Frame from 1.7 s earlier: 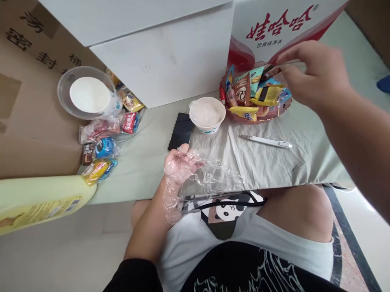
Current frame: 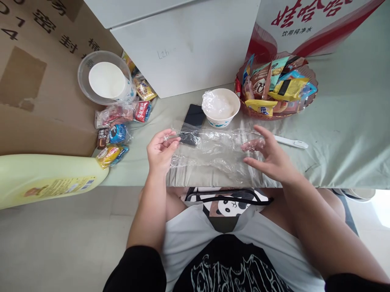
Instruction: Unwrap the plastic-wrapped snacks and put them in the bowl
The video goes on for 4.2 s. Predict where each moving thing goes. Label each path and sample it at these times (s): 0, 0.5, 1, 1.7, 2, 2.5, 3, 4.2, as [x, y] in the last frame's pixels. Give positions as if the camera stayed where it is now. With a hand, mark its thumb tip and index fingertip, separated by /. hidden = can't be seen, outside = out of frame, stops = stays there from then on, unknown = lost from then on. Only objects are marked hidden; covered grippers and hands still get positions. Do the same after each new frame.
clear plastic wrap: [212, 154] [217, 155] [232, 162] [223, 158] [222, 159] [225, 163] [224, 152] [225, 162]
left hand: [180, 142]/[169, 132] [187, 147]/[182, 139] [180, 147]/[175, 150] [196, 147]/[218, 142] [214, 152]/[218, 151] [213, 153]/[211, 154] [217, 156]/[215, 153] [226, 163]/[225, 149]
right hand: [243, 158]/[249, 129] [258, 142]/[256, 138] [283, 145]/[273, 144] [222, 157]/[226, 159] [229, 155]/[226, 151] [244, 146]/[236, 142] [231, 155]/[231, 142] [221, 165]/[225, 166]

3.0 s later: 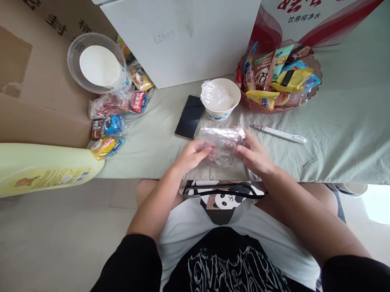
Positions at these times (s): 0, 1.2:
clear plastic wrap: [222, 144] [223, 155]
left hand: [215, 148]/[213, 146] [224, 156]/[223, 141]
right hand: [229, 147]/[229, 135] [218, 158]/[223, 159]

